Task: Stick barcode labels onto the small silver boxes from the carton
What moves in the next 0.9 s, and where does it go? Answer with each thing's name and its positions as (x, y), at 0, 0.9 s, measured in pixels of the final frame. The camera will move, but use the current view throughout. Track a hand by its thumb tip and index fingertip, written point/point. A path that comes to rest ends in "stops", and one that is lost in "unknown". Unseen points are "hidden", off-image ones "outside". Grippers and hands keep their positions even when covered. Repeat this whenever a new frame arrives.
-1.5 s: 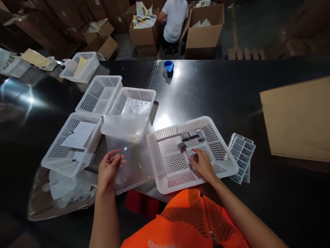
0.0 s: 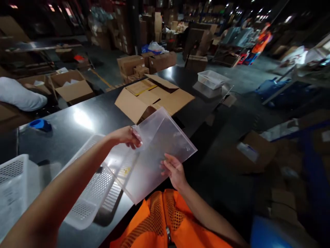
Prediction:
translucent plastic envelope folder: (151, 154) (267, 155)
left hand: (141, 146)/(140, 143) (276, 143)/(271, 140)
right hand: (164, 160)/(164, 155) (291, 174)/(273, 168)

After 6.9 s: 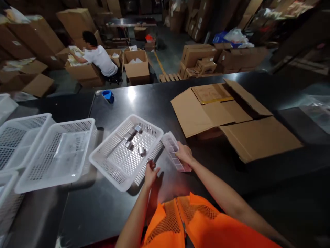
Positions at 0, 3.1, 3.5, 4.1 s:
white perforated plastic basket: (126, 152) (178, 141) (222, 120) (222, 120)
large brown cardboard carton: (227, 116) (228, 117) (225, 121) (239, 115)
left hand: (158, 165)/(153, 160) (158, 152)/(157, 144) unknown
right hand: (175, 152)/(175, 146) (244, 110)/(252, 103) (260, 108)/(263, 116) (261, 112)/(260, 121)

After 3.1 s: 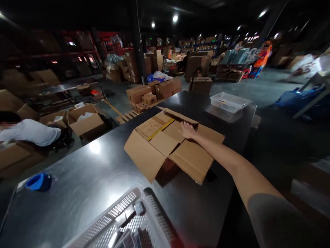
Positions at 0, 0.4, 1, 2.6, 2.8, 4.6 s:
white perforated plastic basket: (116, 227) (93, 238) stops
large brown cardboard carton: (173, 141) (175, 144) (179, 136) (173, 129) (171, 132) (151, 157)
right hand: (179, 130)/(181, 122) (190, 122)/(196, 125) (192, 123)/(197, 129) (193, 121)/(197, 124) (193, 121)/(196, 121) outside

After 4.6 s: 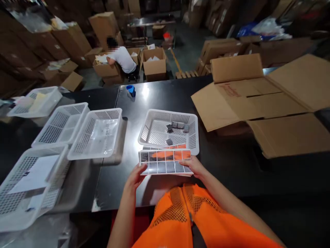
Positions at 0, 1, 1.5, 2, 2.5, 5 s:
white perforated plastic basket: (169, 131) (169, 131) (169, 131) (169, 131) (169, 131) (159, 156)
stack of barcode label sheets: (165, 161) (180, 184) (180, 184) (179, 187) (177, 181) (155, 138)
left hand: (145, 163)/(145, 160) (156, 180)/(159, 173) unknown

